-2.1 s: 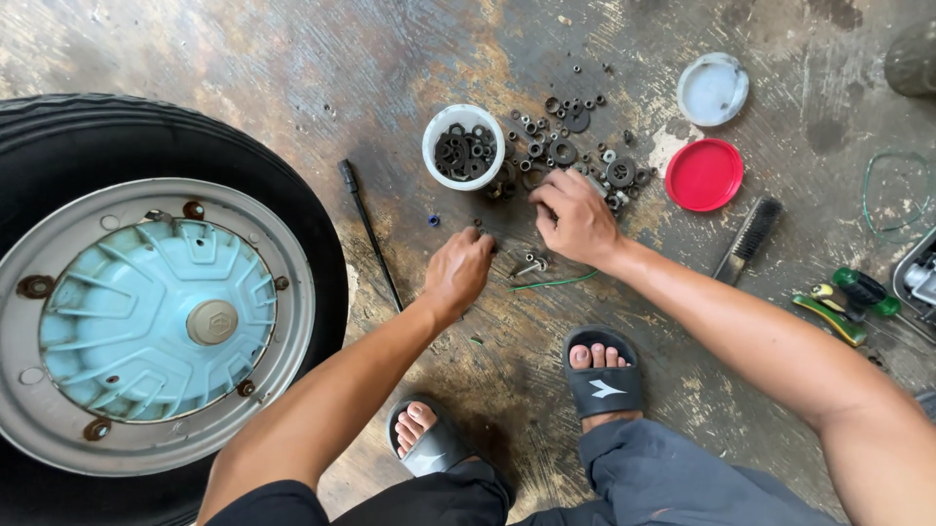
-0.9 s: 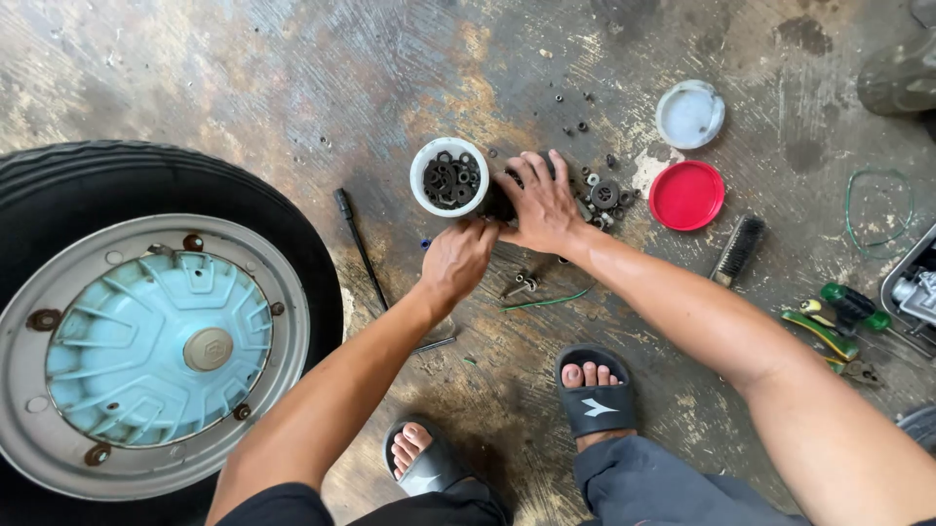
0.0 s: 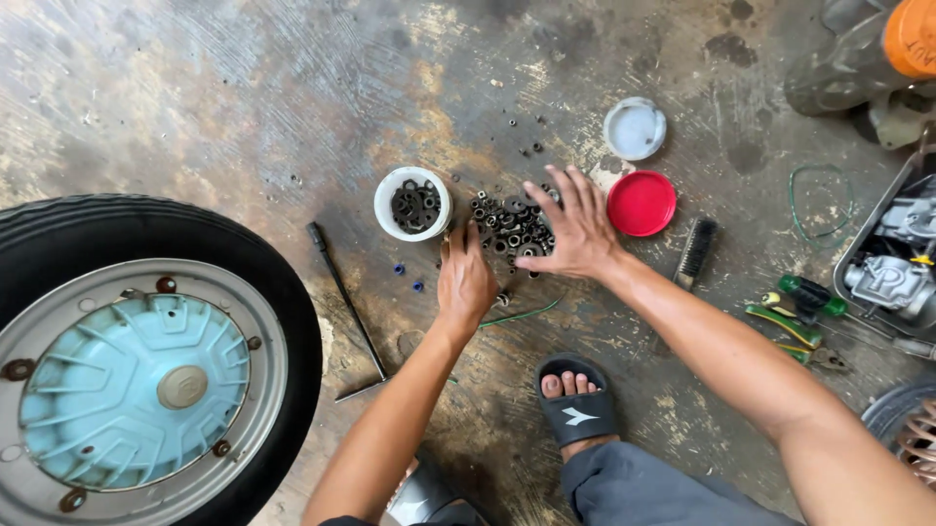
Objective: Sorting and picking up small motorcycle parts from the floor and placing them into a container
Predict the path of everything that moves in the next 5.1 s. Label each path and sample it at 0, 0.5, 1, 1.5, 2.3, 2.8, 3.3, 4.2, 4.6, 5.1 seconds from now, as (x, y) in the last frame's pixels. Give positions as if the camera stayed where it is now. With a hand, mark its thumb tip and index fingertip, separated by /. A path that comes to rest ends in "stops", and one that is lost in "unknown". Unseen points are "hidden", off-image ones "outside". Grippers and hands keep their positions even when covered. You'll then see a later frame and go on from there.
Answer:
white plastic container: (412, 203) (412, 203) (412, 203) (412, 203) (417, 198) (436, 207) (423, 221) (436, 211) stops
handful of dark washers and nuts: hidden hidden hidden hidden (512, 220) (481, 158) (416, 214) hidden hidden hidden
left hand: (478, 262)/(474, 224) (482, 252)/(484, 228) (452, 263)/(459, 247) (462, 241)/(455, 224) (452, 219)/(383, 172) (466, 237)/(397, 177) (462, 226)/(392, 182) (466, 239)/(402, 168) stops
right hand: (518, 259)/(528, 183) (506, 263)/(484, 219) (500, 255)/(491, 227) (501, 249)/(490, 229) (510, 224)/(488, 211) (460, 170)/(455, 147) (405, 220)/(395, 200) (539, 161)/(504, 137) (547, 272)/(547, 188) (493, 248)/(473, 200)

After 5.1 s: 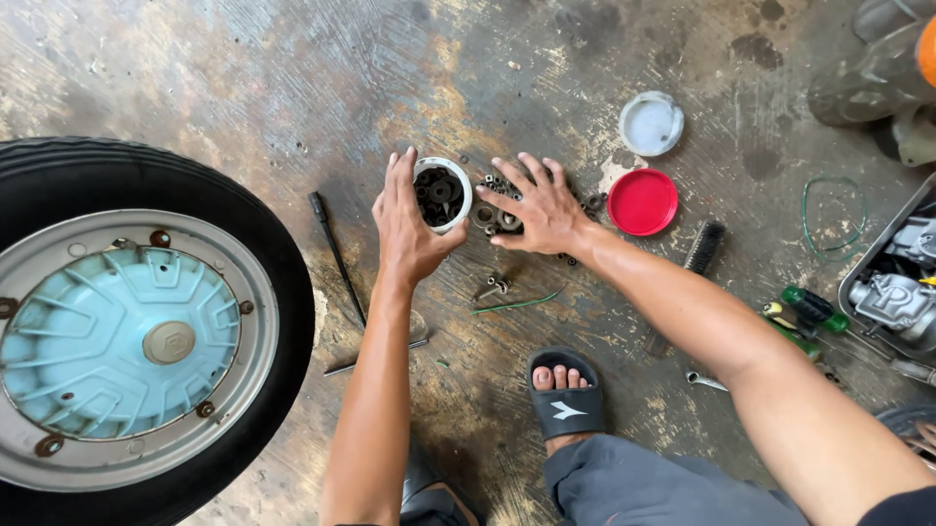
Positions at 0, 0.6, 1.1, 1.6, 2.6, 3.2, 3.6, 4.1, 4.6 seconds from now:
handful of metal washers and nuts: hidden (520, 197) (538, 160) (424, 174) hidden hidden hidden hidden hidden
handful of metal washers and nuts: hidden hidden hidden hidden hidden (534, 206) (525, 210) (526, 207) (542, 183)
left hand: (466, 226)/(413, 148) (466, 227)/(411, 149) (467, 226)/(407, 151) (470, 220)/(396, 153) (468, 217)/(385, 153) (472, 215)/(396, 152) (475, 220)/(404, 153) (476, 223)/(409, 150) (483, 225)/(412, 149)
right hand: (492, 238)/(475, 188) (515, 216)/(499, 192) (526, 168)/(526, 152) (406, 180)/(400, 161) (473, 188)/(466, 167) (544, 223)/(567, 168) (499, 246)/(510, 175) (511, 218)/(521, 206) (527, 194)/(529, 184)

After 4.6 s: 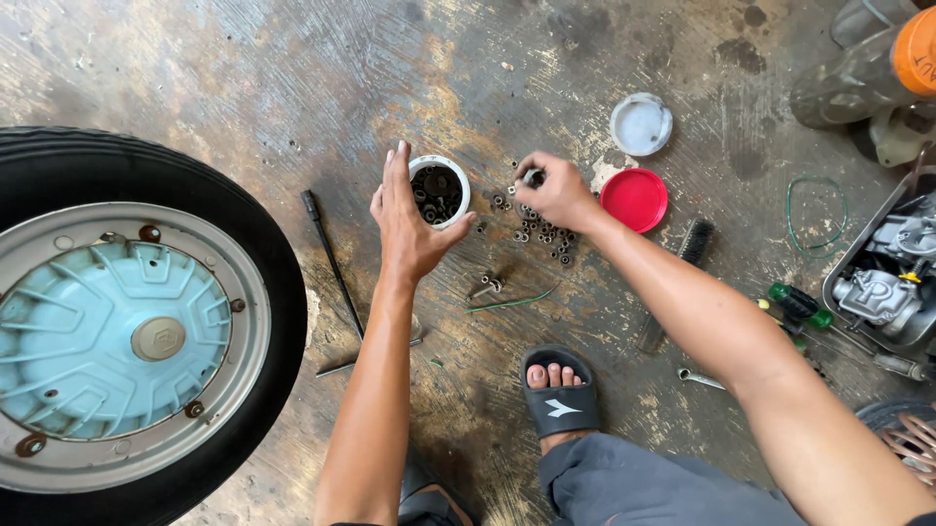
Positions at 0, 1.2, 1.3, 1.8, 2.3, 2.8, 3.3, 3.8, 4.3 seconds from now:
handful of small metal nuts: hidden hidden hidden hidden (530, 214) (530, 214) (517, 211) (522, 206) (539, 166)
left hand: (475, 218)/(404, 143) (379, 169)/(418, 139) (380, 169)/(420, 139) (385, 166)/(420, 138) (391, 167)/(423, 142) (396, 165)/(424, 146) (394, 168)/(423, 146) (388, 169)/(422, 148) (377, 171)/(416, 147)
right hand: (517, 189)/(519, 179) (527, 253)/(552, 180) (535, 267)/(556, 191) (526, 202)/(536, 153) (593, 211)/(584, 187) (562, 204)/(546, 184) (510, 233)/(503, 204) (522, 209)/(520, 198) (525, 160)/(520, 161)

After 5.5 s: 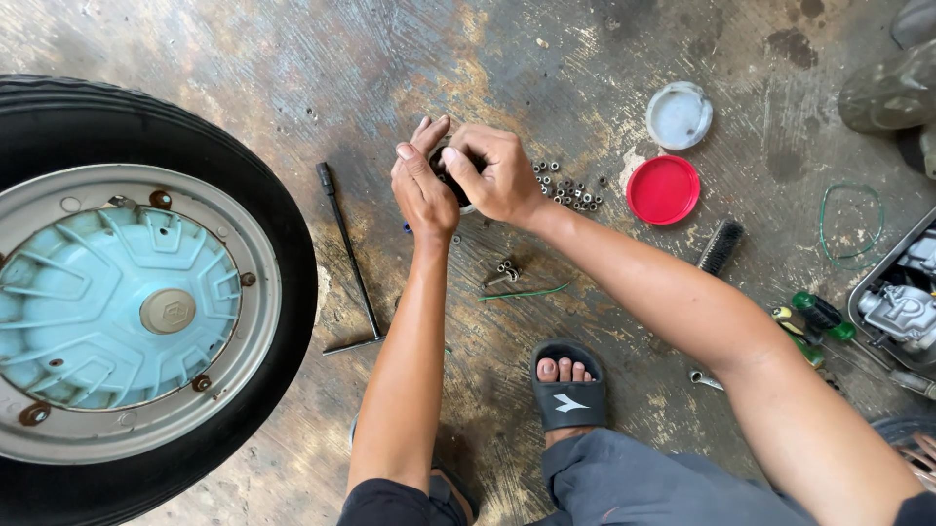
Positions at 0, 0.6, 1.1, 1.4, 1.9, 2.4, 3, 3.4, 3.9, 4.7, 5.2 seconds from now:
handful of small metal nuts: hidden hidden hidden hidden (555, 195) (560, 192) (552, 190) (573, 153) (451, 158) hidden hidden
left hand: (404, 147)/(450, 118) (414, 147)/(455, 118) (412, 146)/(451, 118) (414, 146)/(455, 118) (414, 146)/(452, 116) (417, 144)/(456, 116) (417, 144)/(456, 117) (414, 144)/(454, 117) (406, 145)/(447, 116) (384, 203)/(397, 178) (510, 229)/(504, 208)
right hand: (449, 150)/(456, 176) (462, 246)/(454, 241) (538, 197)/(535, 178) (510, 228)/(510, 171) (534, 213)/(533, 171) (535, 221)/(543, 163) (549, 186)/(549, 177) (564, 143)/(558, 137) (448, 146)/(434, 141) (587, 213)/(583, 171) (527, 206)/(538, 167)

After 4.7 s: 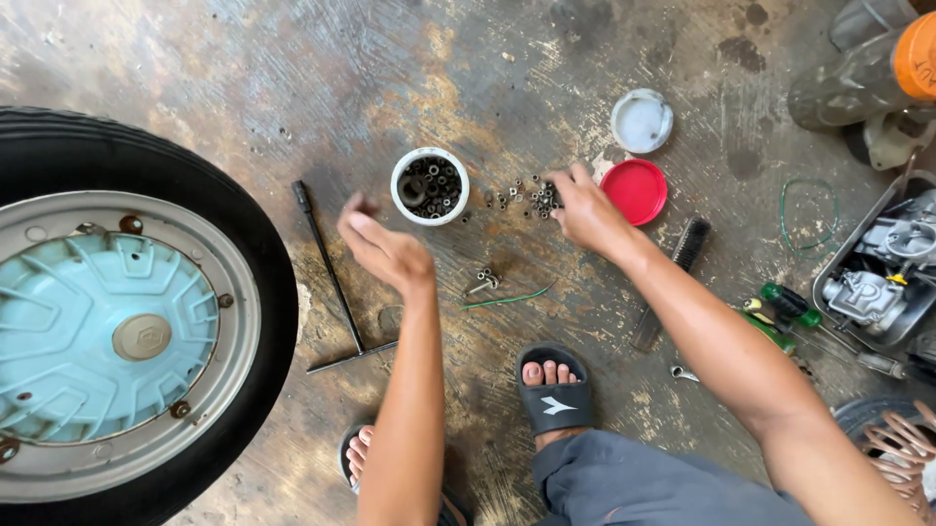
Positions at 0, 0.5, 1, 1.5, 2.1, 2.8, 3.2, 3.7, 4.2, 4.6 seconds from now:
pinch of small metal nuts: hidden hidden hidden (505, 196) (534, 189) (420, 171) hidden hidden hidden hidden
left hand: (355, 213)/(367, 189) (481, 233)/(474, 213) (467, 227)/(469, 213) (496, 230)/(498, 207) (485, 215)/(486, 206) (483, 224)/(487, 221) (488, 220)/(492, 209) (491, 218)/(497, 213) (495, 229)/(500, 215) (493, 227)/(496, 228)
right hand: (554, 214)/(547, 174) (497, 210)/(504, 173) (497, 207)/(497, 197) (507, 208)/(502, 195) (526, 173)/(527, 176) (438, 165)/(413, 174) (518, 176)/(510, 162) (498, 192)/(496, 181) (489, 192)/(483, 189) (492, 198)/(485, 194)

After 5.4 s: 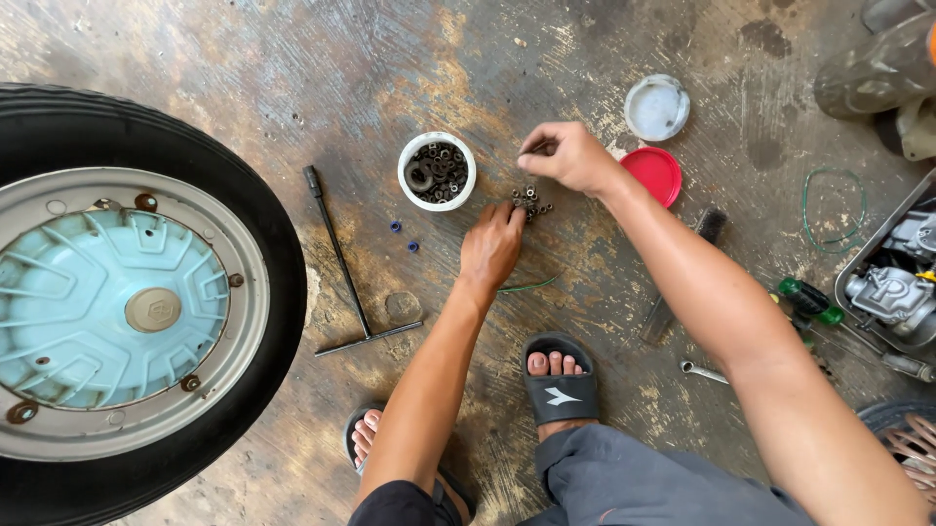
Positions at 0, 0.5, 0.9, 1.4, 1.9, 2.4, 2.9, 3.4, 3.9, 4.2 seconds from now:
pinch of small metal nuts: (538, 149) (466, 135) hidden hidden hidden hidden hidden hidden hidden hidden
pinch of small metal nuts: hidden hidden hidden hidden (575, 170) (442, 167) hidden hidden hidden hidden
left hand: (511, 218)/(514, 219) (502, 228)/(509, 217) (504, 205)/(509, 195) (482, 203)/(486, 187) (517, 222)/(526, 202) (502, 217)/(506, 210) (508, 231)/(505, 221) (453, 192)/(450, 168) (503, 239)/(517, 230) (503, 229)/(507, 226)
right hand: (522, 166)/(522, 151) (462, 144)/(452, 139) (516, 232)/(509, 183) (524, 211)/(518, 196) (561, 186)/(556, 170) (439, 171)/(433, 168) (542, 192)/(540, 179) (528, 214)/(527, 200) (538, 211)/(542, 201) (544, 210)/(548, 201)

